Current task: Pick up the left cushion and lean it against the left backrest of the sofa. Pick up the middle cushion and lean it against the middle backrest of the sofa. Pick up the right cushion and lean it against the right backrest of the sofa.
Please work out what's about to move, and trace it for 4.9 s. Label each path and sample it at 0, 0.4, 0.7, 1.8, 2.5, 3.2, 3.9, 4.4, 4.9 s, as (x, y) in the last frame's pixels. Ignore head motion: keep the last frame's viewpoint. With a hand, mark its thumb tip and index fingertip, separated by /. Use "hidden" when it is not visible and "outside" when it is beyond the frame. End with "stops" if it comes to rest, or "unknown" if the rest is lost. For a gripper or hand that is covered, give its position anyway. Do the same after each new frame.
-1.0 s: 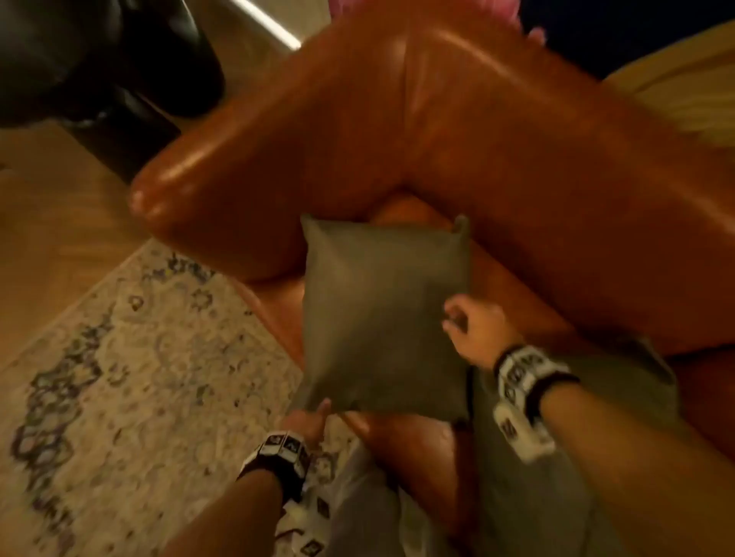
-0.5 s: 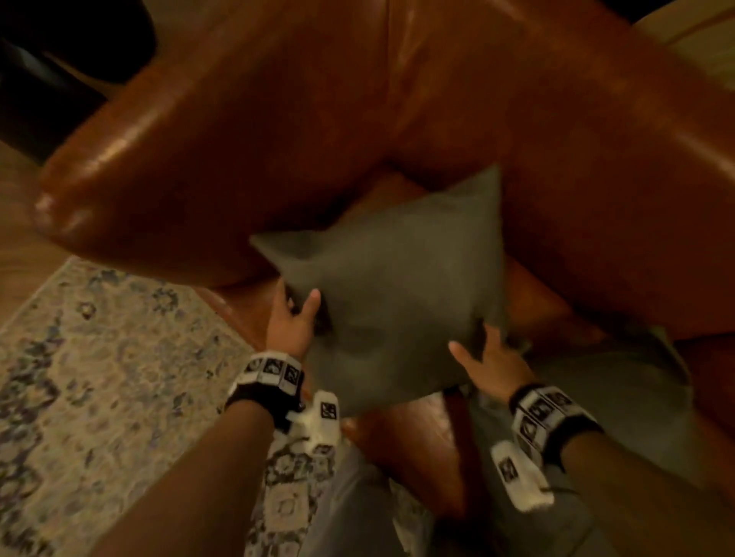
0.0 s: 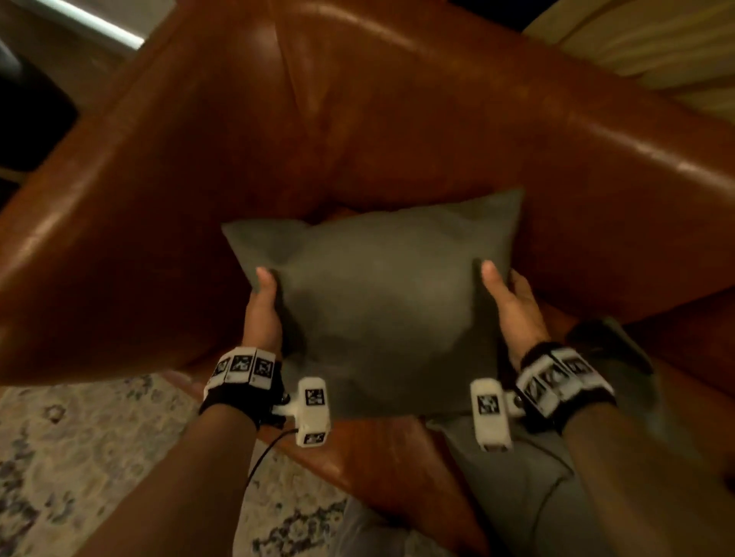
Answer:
gray-green square cushion: (385, 304) (441, 240) (436, 248) (383, 247) stops
gray-green square cushion: (549, 465) (549, 465) (549, 465) (653, 526) (627, 525) (732, 384) (712, 378) stops
left hand: (270, 257)/(286, 277) (347, 161)/(376, 191) (341, 185)/(352, 197) (551, 508)/(498, 485) (600, 417)/(545, 391) (713, 347)/(650, 304) outside outside outside
right hand: (488, 261)/(500, 261) (593, 268)/(597, 263) (600, 294)/(595, 296) outside outside outside outside outside outside

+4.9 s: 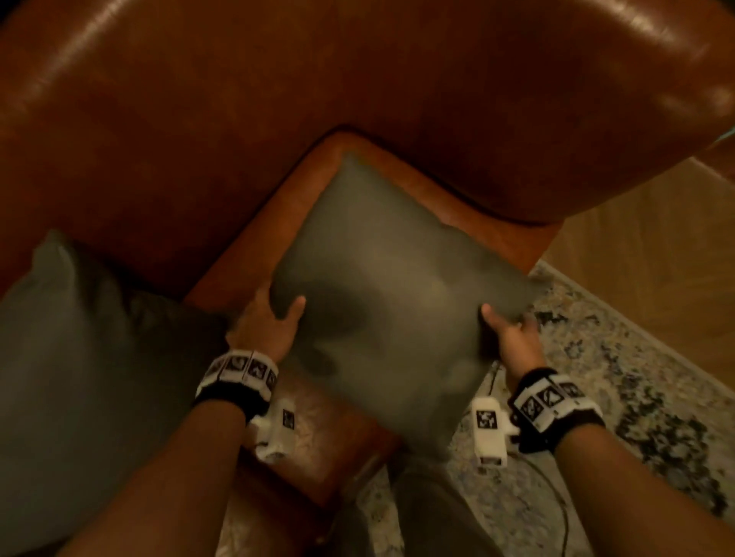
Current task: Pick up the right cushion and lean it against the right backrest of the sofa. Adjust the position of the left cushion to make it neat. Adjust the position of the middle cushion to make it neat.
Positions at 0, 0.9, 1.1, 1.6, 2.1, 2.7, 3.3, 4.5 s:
gray-green square cushion: (83, 390) (83, 390) (83, 390) (83, 390) (83, 390) (83, 390) (83, 390) (21, 446)
gray-green square cushion: (396, 301) (275, 171) (247, 168) (281, 151) stops
left hand: (300, 300)/(269, 287) (153, 262)/(139, 260) (153, 275)/(137, 273) (159, 457)/(155, 461) outside outside outside outside
right hand: (477, 307)/(498, 305) (345, 63)/(367, 57) (291, 100)/(314, 61) (271, 379)/(251, 383) outside outside outside (3, 403)/(78, 326)

